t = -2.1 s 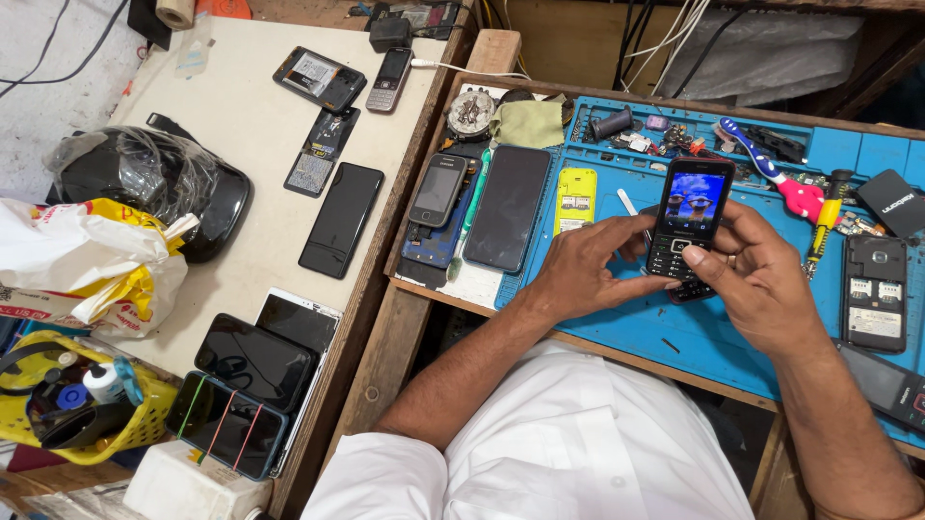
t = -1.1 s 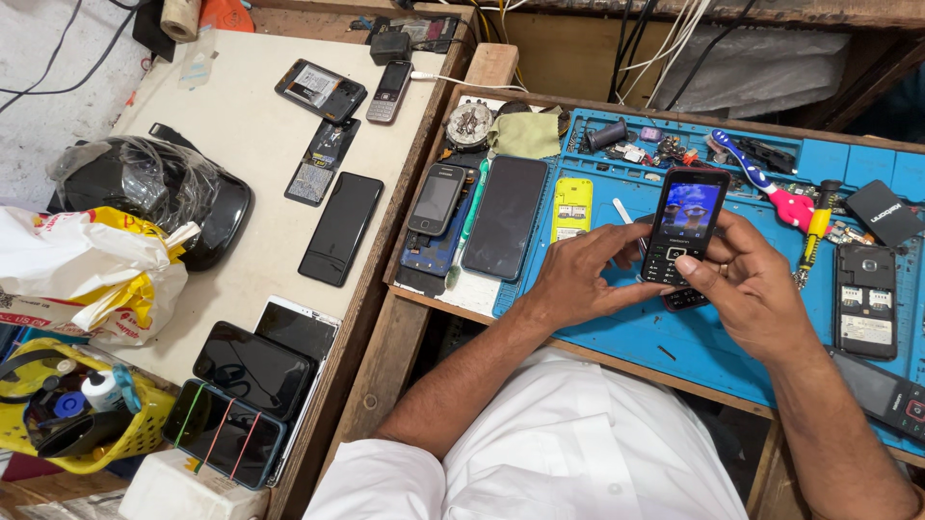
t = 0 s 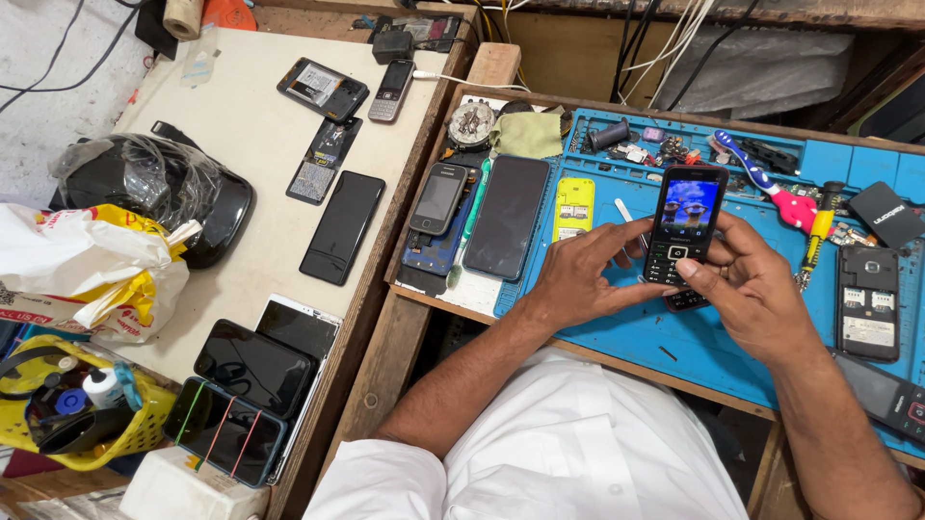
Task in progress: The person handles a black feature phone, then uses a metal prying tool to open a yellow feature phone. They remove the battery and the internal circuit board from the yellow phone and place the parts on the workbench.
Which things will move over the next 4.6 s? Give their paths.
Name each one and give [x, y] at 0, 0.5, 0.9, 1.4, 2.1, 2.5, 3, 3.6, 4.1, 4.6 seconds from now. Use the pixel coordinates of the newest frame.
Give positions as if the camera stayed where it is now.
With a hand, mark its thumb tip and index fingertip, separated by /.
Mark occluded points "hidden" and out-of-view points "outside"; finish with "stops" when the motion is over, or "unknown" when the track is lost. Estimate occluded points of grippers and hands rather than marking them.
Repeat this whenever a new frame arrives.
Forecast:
right hand: [686, 267]/[685, 212] [699, 257]/[689, 208] [694, 268]/[689, 209] [681, 283]/[685, 207] [672, 293]/[686, 209] [679, 285]/[686, 208] [686, 275]/[687, 213] [697, 263]/[693, 216] [695, 262]/[708, 196] [693, 261]/[739, 179]

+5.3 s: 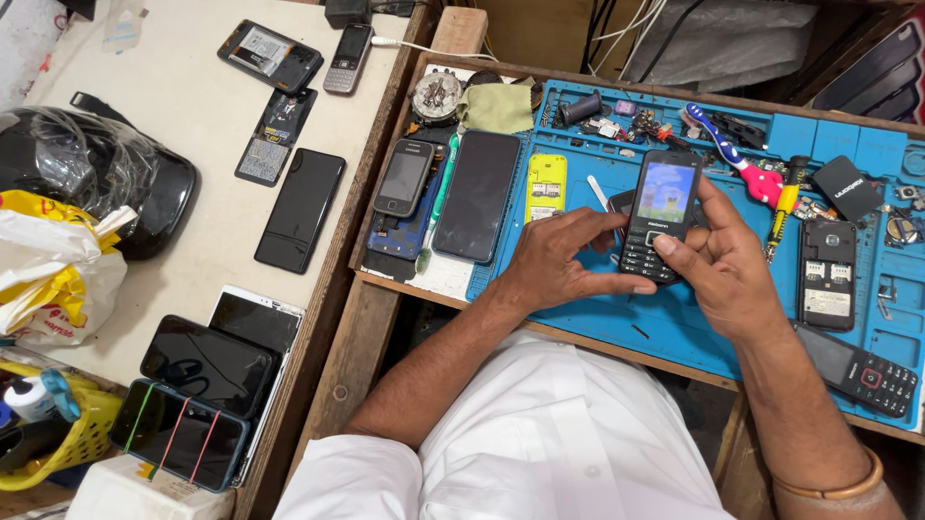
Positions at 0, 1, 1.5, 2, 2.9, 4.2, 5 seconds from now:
black feature phone with red trim: [661, 217] [655, 197] [662, 202] [675, 215] [658, 209] [651, 217] [651, 217]
left hand: [644, 289]/[624, 219] [644, 280]/[624, 176] [641, 276]/[634, 175] [640, 290]/[649, 190] [622, 257]/[627, 188] [636, 292]/[626, 201] [637, 290]/[627, 199]
right hand: [663, 244]/[679, 172] [655, 252]/[664, 177] [647, 258]/[659, 196] [647, 255]/[659, 198] [665, 234]/[662, 220] [669, 225]/[679, 175] [668, 228]/[674, 181]

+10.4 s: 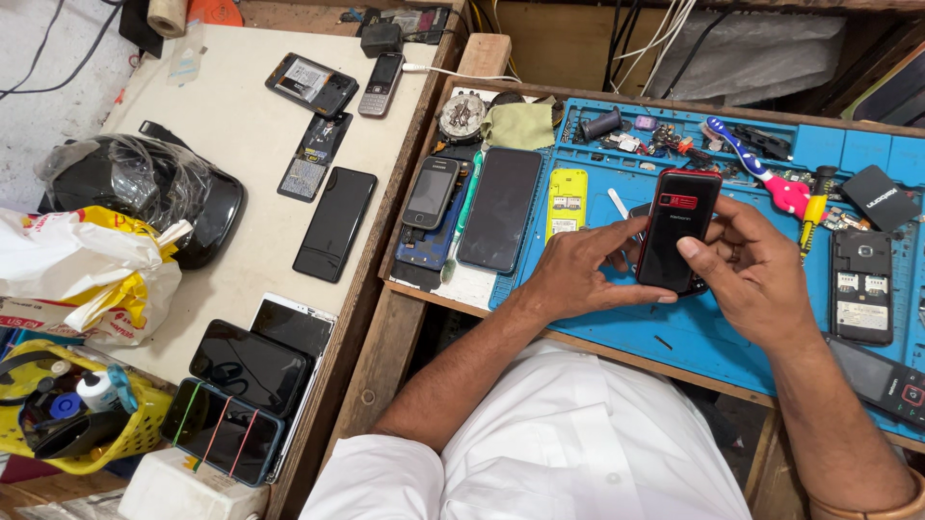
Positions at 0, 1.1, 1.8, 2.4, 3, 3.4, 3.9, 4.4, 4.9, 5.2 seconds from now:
black feature phone with red trim: [678, 231] [661, 217] [686, 221] [697, 224] [675, 233] [639, 254] [643, 251] [645, 247] [649, 237] [638, 237]
left hand: [664, 302]/[655, 215] [648, 279]/[633, 222] [657, 301]/[651, 235] [658, 304]/[658, 243] [631, 250]/[628, 188] [633, 273]/[636, 204] [635, 261]/[625, 199] [627, 245]/[616, 185] [615, 226]/[618, 182] [597, 213]/[618, 217]
right hand: [689, 247]/[694, 198] [652, 271]/[665, 205] [651, 274]/[679, 192] [654, 273]/[676, 215] [648, 280]/[669, 220] [625, 303]/[643, 231] [628, 297]/[648, 222] [625, 293]/[647, 217] [674, 252]/[653, 232] [687, 256]/[643, 249]

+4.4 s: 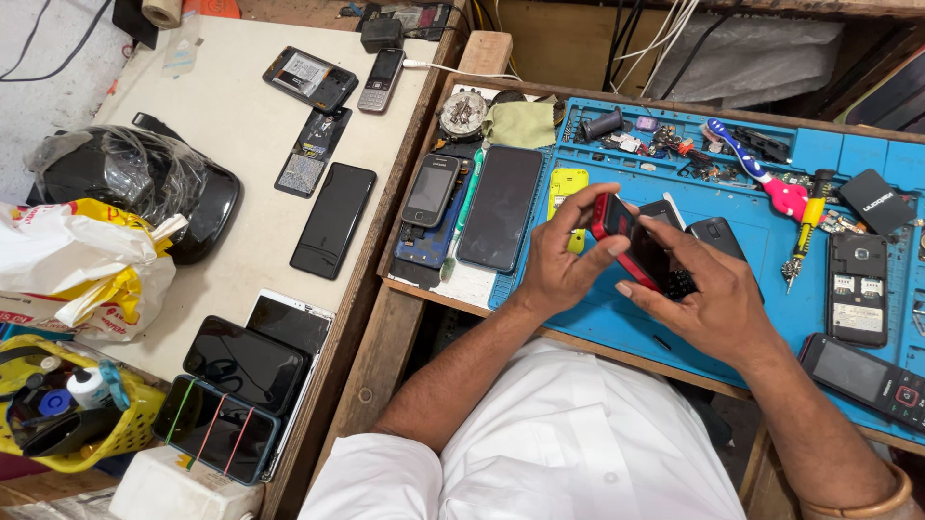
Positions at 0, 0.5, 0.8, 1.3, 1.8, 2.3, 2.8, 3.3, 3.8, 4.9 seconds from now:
black feature phone with red trim: [642, 247] [646, 238] [635, 238] [641, 219] [628, 204] [641, 197] [658, 196] [665, 204] [674, 212] [646, 271]
left hand: [624, 245]/[614, 185] [613, 226]/[616, 183] [595, 213]/[615, 217] [637, 245]/[634, 239] [615, 224]/[623, 223] [637, 240]/[620, 247] [623, 242]/[612, 260] [628, 246]/[615, 266] [631, 256]/[620, 274] [625, 244]/[626, 267]
right hand: [622, 293]/[644, 217] [671, 253]/[649, 232] [683, 257]/[640, 249] [672, 248]/[639, 259] [659, 266]/[629, 252] [666, 259]/[639, 249] [657, 267]/[633, 249] [658, 267]/[639, 260] [682, 260]/[661, 267] [678, 263]/[653, 261]

